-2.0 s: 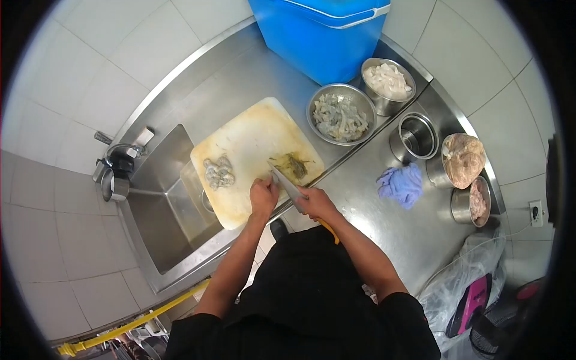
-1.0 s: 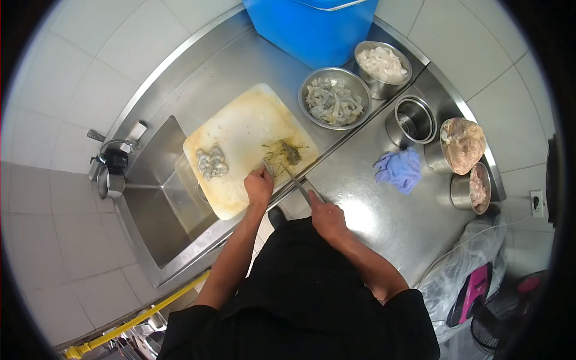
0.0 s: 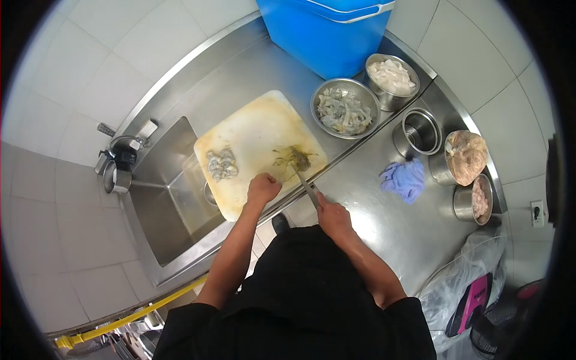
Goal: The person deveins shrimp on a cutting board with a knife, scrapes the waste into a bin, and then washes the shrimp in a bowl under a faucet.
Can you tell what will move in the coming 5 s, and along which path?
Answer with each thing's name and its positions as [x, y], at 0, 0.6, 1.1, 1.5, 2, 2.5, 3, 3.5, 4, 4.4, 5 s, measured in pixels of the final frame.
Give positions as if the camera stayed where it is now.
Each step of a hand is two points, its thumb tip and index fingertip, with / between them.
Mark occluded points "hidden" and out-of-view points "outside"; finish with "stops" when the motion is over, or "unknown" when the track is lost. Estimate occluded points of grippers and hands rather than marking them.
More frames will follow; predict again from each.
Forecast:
knife with yellow handle: [314, 198] [309, 205] [314, 202] [301, 196] [305, 210] [306, 209] [305, 206] [311, 203] [312, 203] [311, 201] [310, 207]
peeled raw shrimp: [273, 181] [266, 160] hidden hidden hidden hidden hidden hidden hidden hidden hidden
peeled raw shrimp: hidden hidden [244, 161] [273, 174] [274, 177] [274, 177] [274, 182] [272, 186] [272, 176] [263, 180] [270, 173]
left hand: [278, 183]/[273, 182] [273, 158]/[268, 146] [250, 163]/[242, 157] [276, 176]/[271, 171] [276, 176]/[275, 177] [274, 177]/[274, 179] [277, 179]/[274, 182] [274, 191]/[270, 192] [278, 179]/[271, 180] [259, 178]/[265, 175] [275, 174]/[276, 172]
right hand: [323, 206]/[320, 190] [318, 212]/[315, 197] [320, 207]/[318, 193] [306, 198]/[304, 187] [309, 213]/[306, 198] [315, 216]/[309, 202] [316, 214]/[313, 199] [322, 210]/[317, 196] [324, 210]/[319, 195] [321, 207]/[317, 195] [318, 211]/[316, 198]

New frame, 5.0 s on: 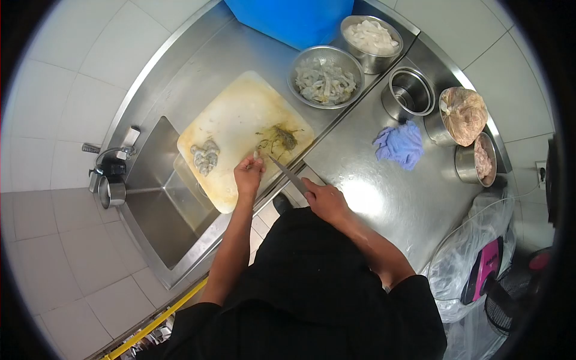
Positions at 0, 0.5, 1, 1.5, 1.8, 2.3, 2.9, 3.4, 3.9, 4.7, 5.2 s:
knife with yellow handle: [301, 187] [302, 183] [309, 174] [308, 182] [295, 177] [291, 183] [302, 182] [305, 179] [310, 182] [290, 176] [304, 193]
peeled raw shrimp: [256, 157] [252, 161] [247, 130] hidden hidden hidden hidden hidden hidden hidden hidden
peeled raw shrimp: hidden hidden hidden [208, 147] [255, 155] [257, 159] [260, 158] [268, 147] hidden hidden hidden
peeled raw shrimp: hidden hidden hidden hidden hidden hidden hidden hidden [205, 138] [261, 158] [263, 159]
left hand: [261, 157]/[262, 155] [257, 159]/[255, 158] [252, 126]/[250, 115] [224, 148]/[221, 145] [257, 157]/[252, 154] [259, 156]/[257, 152] [257, 158]/[256, 155] [264, 147]/[268, 146] [209, 143]/[209, 136] [263, 156]/[260, 155] [260, 158]/[260, 161]
right hand: [310, 191]/[306, 177] [315, 188]/[308, 174] [319, 181]/[314, 168] [317, 187]/[313, 174] [298, 180]/[297, 165] [293, 184]/[289, 170] [312, 189]/[308, 176] [317, 184]/[312, 171] [320, 189]/[316, 175] [291, 175]/[286, 167] [311, 196]/[305, 185]

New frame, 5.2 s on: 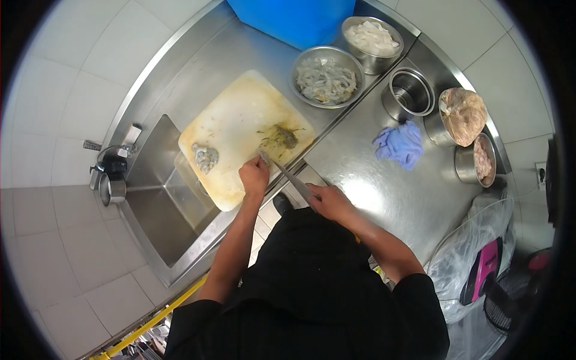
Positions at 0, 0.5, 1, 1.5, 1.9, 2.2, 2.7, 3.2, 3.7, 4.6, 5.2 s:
knife with yellow handle: [304, 191] [308, 177] [306, 177] [306, 176] [302, 175] [294, 177] [292, 183] [298, 183] [310, 174] [308, 176] [287, 174]
peeled raw shrimp: [264, 157] [263, 159] [305, 100] hidden hidden hidden hidden hidden hidden hidden hidden
peeled raw shrimp: hidden hidden hidden [202, 144] [255, 159] [255, 154] [260, 155] [262, 155] [260, 155] hidden hidden
left hand: [261, 157]/[261, 160] [261, 157]/[262, 157] [263, 121]/[270, 122] [201, 147]/[201, 140] [242, 148]/[242, 142] [259, 156]/[255, 153] [261, 154]/[259, 151] [258, 157]/[259, 157] [264, 154]/[258, 156] [238, 149]/[236, 144] [259, 157]/[257, 151]
right hand: [312, 194]/[305, 183] [318, 185]/[315, 170] [317, 186]/[313, 172] [314, 183]/[312, 169] [309, 180]/[307, 165] [299, 178]/[294, 167] [297, 185]/[292, 175] [308, 190]/[303, 176] [322, 185]/[319, 169] [315, 183]/[313, 167] [289, 173]/[283, 164]

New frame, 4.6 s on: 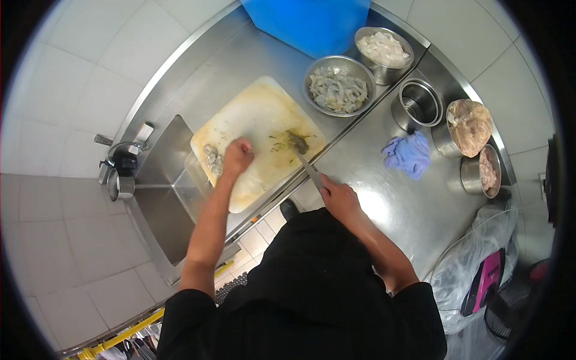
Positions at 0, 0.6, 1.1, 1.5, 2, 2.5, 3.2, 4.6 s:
knife with yellow handle: [318, 182] [298, 179] [311, 200] [312, 186] [317, 180] [321, 185] [303, 181] [318, 179]
peeled raw shrimp: hidden [269, 158] [271, 160] [273, 161] [275, 153] [324, 112] stops
peeled raw shrimp: hidden hidden hidden hidden hidden [211, 143] [271, 157] [272, 158]
left hand: [250, 152]/[249, 148] [270, 161]/[268, 155] [270, 160]/[268, 157] [268, 161]/[267, 157] [277, 152]/[274, 153] [214, 146]/[208, 144] [274, 162]/[269, 157] [275, 159]/[271, 157]
right hand: [324, 188]/[323, 173] [300, 178]/[294, 169] [317, 204]/[313, 191] [323, 195]/[318, 181] [330, 189]/[326, 175] [329, 194]/[328, 179] [307, 182]/[302, 172] [329, 189]/[326, 174]

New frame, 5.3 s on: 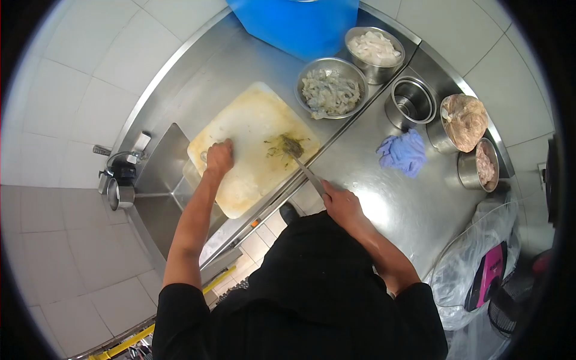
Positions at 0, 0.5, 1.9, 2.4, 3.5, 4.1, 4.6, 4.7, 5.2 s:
knife with yellow handle: [318, 185] [298, 184] [310, 183] [311, 186] [311, 187] [309, 176] [305, 172] [304, 178] [305, 179]
peeled raw shrimp: [228, 144] [267, 162] [269, 164] [269, 164] [268, 164] [268, 164] [269, 164] [269, 163] hidden
left hand: [227, 153]/[230, 145] [269, 164]/[265, 161] [268, 160]/[265, 163] [268, 160]/[265, 163] [268, 161]/[265, 163] [270, 161]/[265, 163] [270, 163]/[267, 165] [270, 163]/[267, 165] [221, 137]/[218, 131]
right hand: [327, 195]/[324, 180] [303, 185]/[298, 172] [322, 193]/[318, 179] [320, 194]/[316, 180] [323, 199]/[317, 181] [319, 186]/[314, 171] stops

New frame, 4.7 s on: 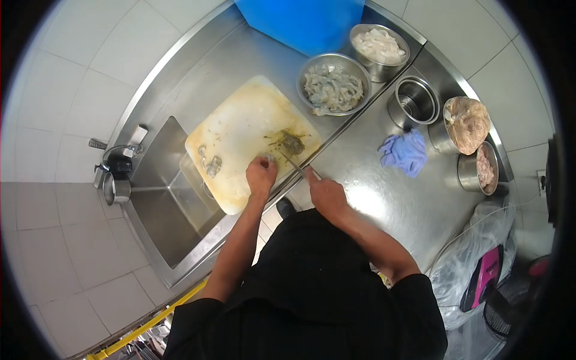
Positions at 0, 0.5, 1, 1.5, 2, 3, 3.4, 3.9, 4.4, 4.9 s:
knife with yellow handle: [305, 175] [306, 176] [307, 179] [301, 181] [300, 188] [302, 187] [308, 183] [310, 181] [303, 190] [307, 189]
peeled raw shrimp: [202, 150] [202, 150] [240, 148] [267, 157] [269, 158] [270, 158] [270, 159] [269, 158] [268, 156] [261, 157]
left hand: [270, 159]/[267, 161] [220, 132]/[217, 125] [237, 147]/[240, 142] [266, 156]/[265, 154] [268, 157]/[268, 155] [267, 158]/[266, 155] [267, 158]/[266, 156] [267, 157]/[266, 156] [269, 154]/[264, 159] [263, 153]/[264, 159]
right hand: [318, 183]/[311, 169] [320, 186]/[313, 170] [317, 186]/[313, 171] [304, 182]/[300, 170] [304, 190]/[299, 178] [312, 193]/[309, 180] [316, 191]/[314, 177] [318, 189]/[315, 176] [318, 198]/[311, 183] [320, 195]/[314, 182]

